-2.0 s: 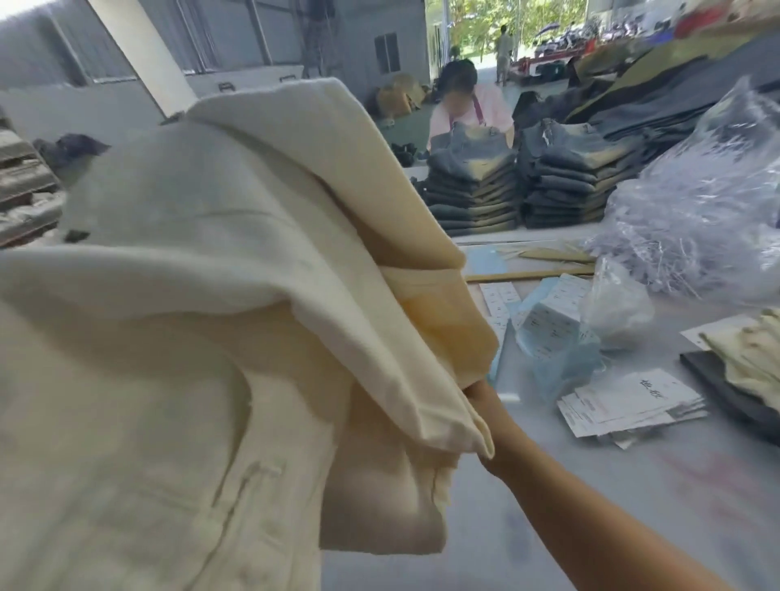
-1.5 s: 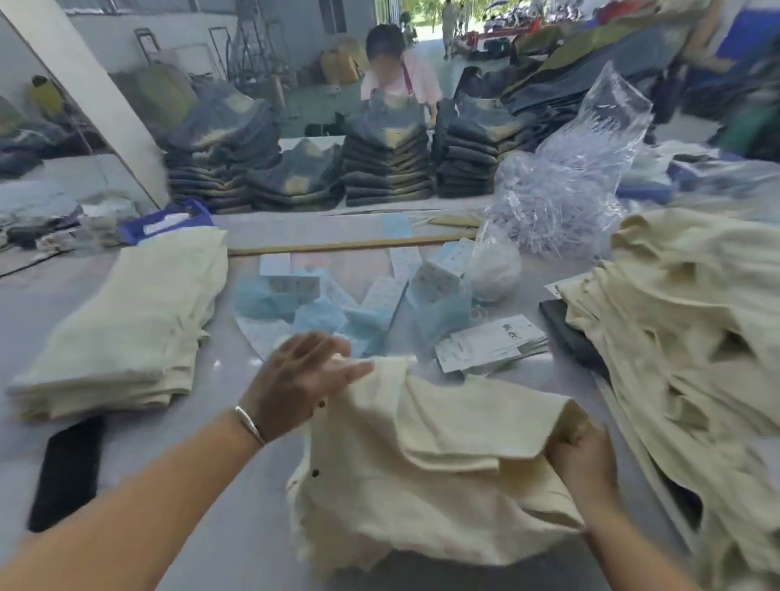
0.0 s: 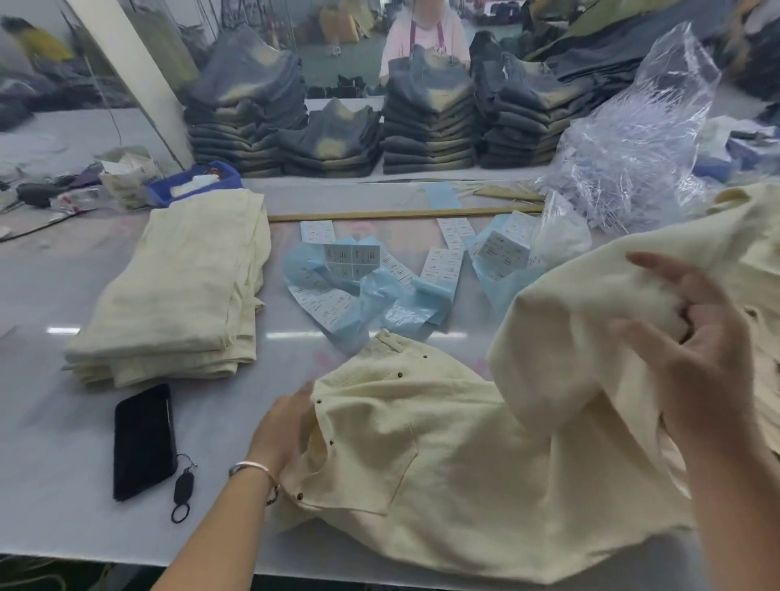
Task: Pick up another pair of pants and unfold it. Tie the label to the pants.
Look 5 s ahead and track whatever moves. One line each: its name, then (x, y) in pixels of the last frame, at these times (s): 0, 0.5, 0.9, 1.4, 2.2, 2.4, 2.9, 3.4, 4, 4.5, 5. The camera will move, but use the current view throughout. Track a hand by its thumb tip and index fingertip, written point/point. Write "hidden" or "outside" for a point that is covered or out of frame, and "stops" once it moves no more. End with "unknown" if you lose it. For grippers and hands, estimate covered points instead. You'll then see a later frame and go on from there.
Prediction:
cream pants: (512, 457) (539, 421) (433, 412) (448, 409) (480, 418) (473, 424) (459, 417) (456, 412) (465, 411) stops
left hand: (311, 383)/(312, 401) (387, 369)/(389, 346) (281, 395)/(292, 392) (347, 442)/(365, 403) (326, 442)/(318, 431) (375, 484)/(371, 473) (389, 510)/(406, 501) (370, 541)/(386, 529) (321, 477)/(298, 491) (338, 515)/(335, 510) (339, 498)/(339, 491)
right hand: (615, 316)/(636, 255) (730, 249)/(739, 161) (408, 478)/(373, 479) (303, 394)/(323, 405) (429, 378)/(425, 396) (432, 385)/(422, 391) (422, 471)/(418, 474) (410, 458)/(408, 423) (414, 432)/(396, 414) (419, 441)/(404, 432) (417, 445)/(400, 437)

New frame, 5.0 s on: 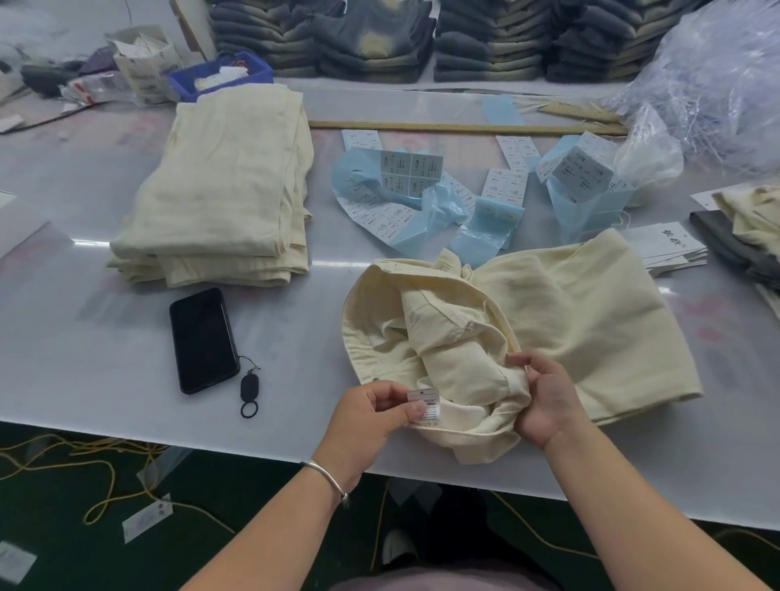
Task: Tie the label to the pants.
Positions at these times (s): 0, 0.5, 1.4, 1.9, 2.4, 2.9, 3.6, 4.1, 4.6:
cream pants: (518, 341) (507, 344) (489, 358) (483, 340) stops
small white size sticker: hidden hidden hidden hidden (403, 188) (411, 177) (382, 167) (481, 180) (564, 230)
left hand: (423, 406)/(421, 400) (326, 331)/(374, 354) (322, 289)/(341, 332) (381, 257)/(358, 259) (405, 207)/(401, 200) (421, 186)/(416, 186) (362, 157)/(364, 164) (460, 164)/(461, 160) (548, 228)/(551, 203)
right hand: (501, 362)/(479, 354) (394, 365)/(363, 346) (552, 320)/(567, 316) (455, 221)/(458, 199) (422, 208)/(425, 208) (422, 190)/(417, 197) (434, 202)/(432, 205) (495, 172)/(485, 188) (674, 243)/(712, 234)

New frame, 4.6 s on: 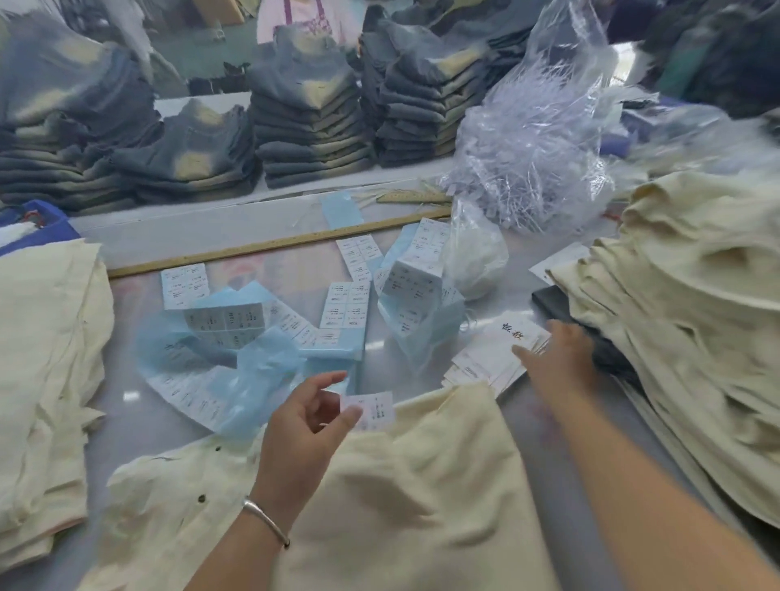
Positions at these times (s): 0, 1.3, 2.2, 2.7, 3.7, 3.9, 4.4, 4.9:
small white size sticker: (368, 412) (402, 416) (416, 425) (509, 372) (543, 418) (546, 419) (517, 405) (512, 407)
white hang tag with calligraphy: hidden hidden hidden (515, 327) (546, 319) (548, 317) (596, 307) (598, 344)
white hang tag with calligraphy: hidden hidden hidden hidden (533, 295) (531, 292) (526, 324) (534, 307)
left hand: (354, 407)/(346, 378) (387, 415)/(389, 389) (400, 395)/(404, 382) (495, 314)/(517, 346) (569, 336)/(532, 370) (563, 331)/(539, 375) (505, 321)/(522, 352) (534, 318)/(522, 356)
right hand: (515, 347)/(548, 327) (513, 345)/(525, 307) (493, 355)/(492, 363) (539, 341)/(536, 338) (562, 359)/(534, 348) (559, 346)/(520, 346) (603, 293)/(599, 312) (596, 325)/(617, 343)

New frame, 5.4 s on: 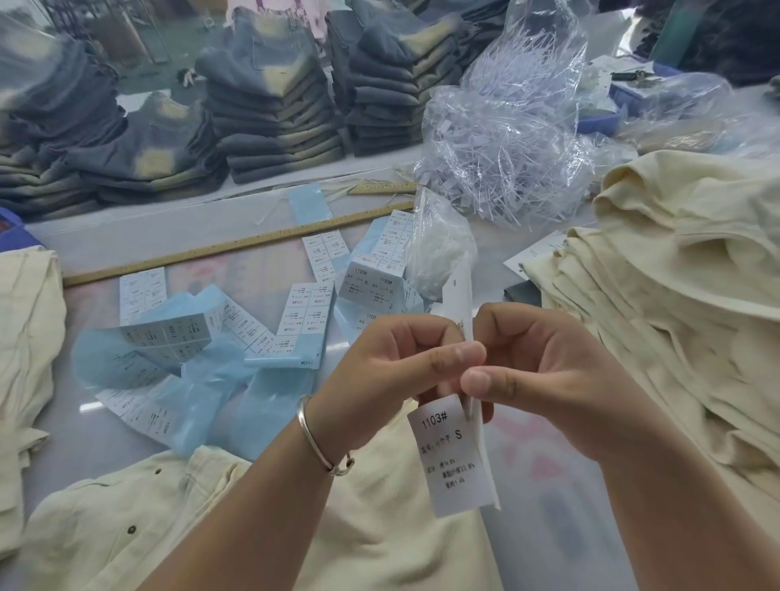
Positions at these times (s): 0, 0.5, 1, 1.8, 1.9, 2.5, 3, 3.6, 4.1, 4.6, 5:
small white size sticker: (451, 455) (407, 443) (329, 528) outside outside outside outside outside outside (253, 488) (302, 441)
white hang tag with calligraphy: (463, 353) (454, 367) (378, 415) outside outside outside outside outside outside (259, 488) (306, 443)
white hang tag with calligraphy: (473, 390) (537, 316) (474, 338) stops
curled blue sticker sheet: (375, 280) (375, 280) (375, 280) (375, 280) (375, 280) (375, 280) (375, 280) (375, 280) (375, 280) (375, 280) (360, 290)
left hand: (496, 345)/(466, 379) (413, 362)/(430, 368) (341, 423)/(353, 432) outside/(115, 557) outside/(86, 580) outside/(84, 549) outside/(54, 588) outside (83, 568)/(143, 534) (276, 424)/(283, 419) (318, 391)/(314, 407)
right hand: (464, 389)/(485, 375) (542, 304)/(567, 321) (430, 303)/(437, 348) (153, 588)/(140, 555) outside/(125, 580) (143, 570)/outside outside/(52, 563) outside outside (369, 388)/(357, 423) (391, 333)/(376, 319)

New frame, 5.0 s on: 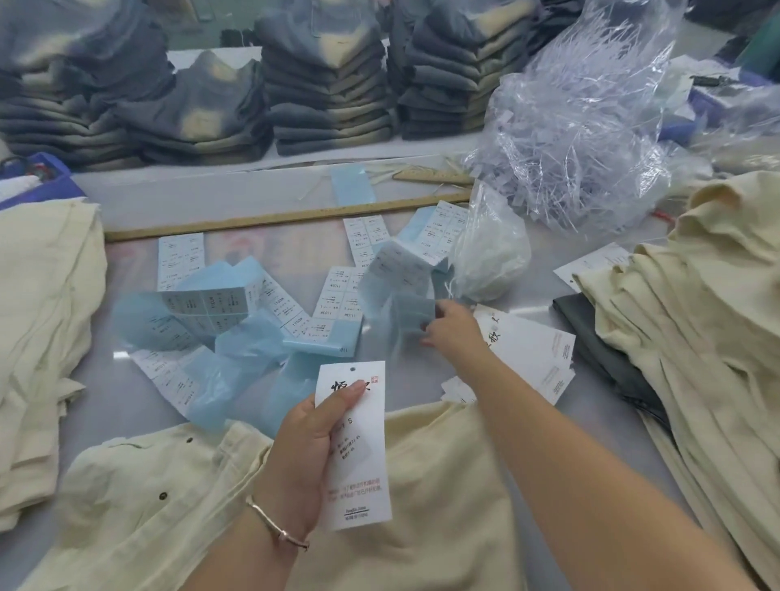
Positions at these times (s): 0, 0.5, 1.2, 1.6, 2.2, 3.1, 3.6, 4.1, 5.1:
small white size sticker: (350, 441) (344, 437) (288, 500) (197, 589) outside outside outside outside outside
white hang tag with calligraphy: (353, 444) (349, 437) (292, 500) outside outside outside outside outside outside
thin white tag string: hidden (450, 310) (448, 322) (371, 371) outside outside outside outside outside
left hand: (370, 391)/(363, 406) (362, 388)/(357, 402) (310, 435)/(312, 453) (211, 512)/(229, 505) outside outside outside outside outside
right hand: (434, 332)/(419, 316) (462, 316)/(462, 309) (447, 324)/(457, 329) (378, 365)/(413, 370) outside outside outside outside outside

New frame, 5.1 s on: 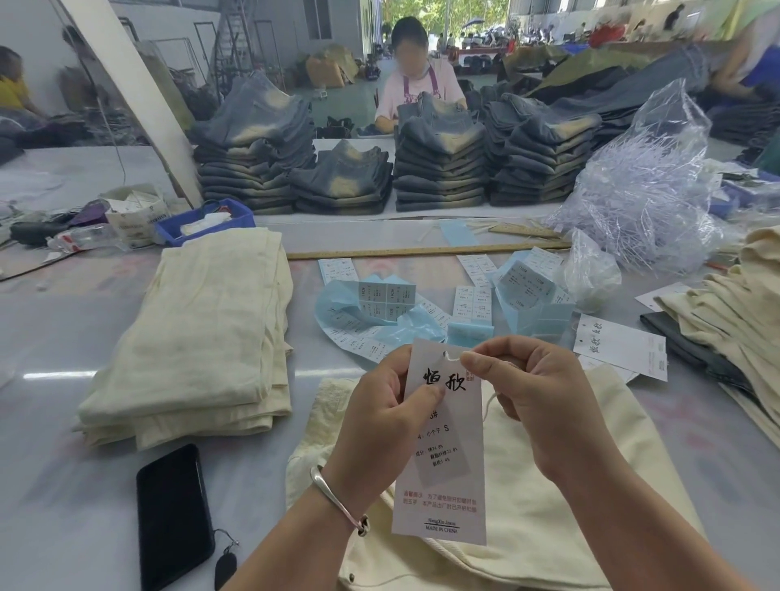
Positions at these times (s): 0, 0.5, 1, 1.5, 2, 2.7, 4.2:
cream pants: (494, 487) (494, 487) (494, 487) (494, 487) (494, 487) (505, 482) (475, 479)
small white size sticker: (439, 447) (441, 452) (473, 459) hidden hidden hidden hidden
white hang tag with calligraphy: (441, 442) (443, 448) (481, 462) (449, 452) (460, 451) (438, 400) (439, 431)
thin white tag string: (456, 357) (461, 352) (458, 364) (416, 405) (420, 380) (379, 429) (304, 443)
left hand: (439, 383)/(455, 361) (444, 387)/(460, 362) (419, 364)/(461, 369) (406, 402)/(409, 405) (377, 403)/(378, 391) (394, 509)/(402, 505) (298, 446)/(305, 437)
right hand: (460, 357)/(471, 362) (466, 345)/(475, 354) (459, 357)/(469, 362) (457, 376)/(447, 332) (422, 376)/(423, 385) (375, 423)/(375, 431) (310, 442)/(307, 445)

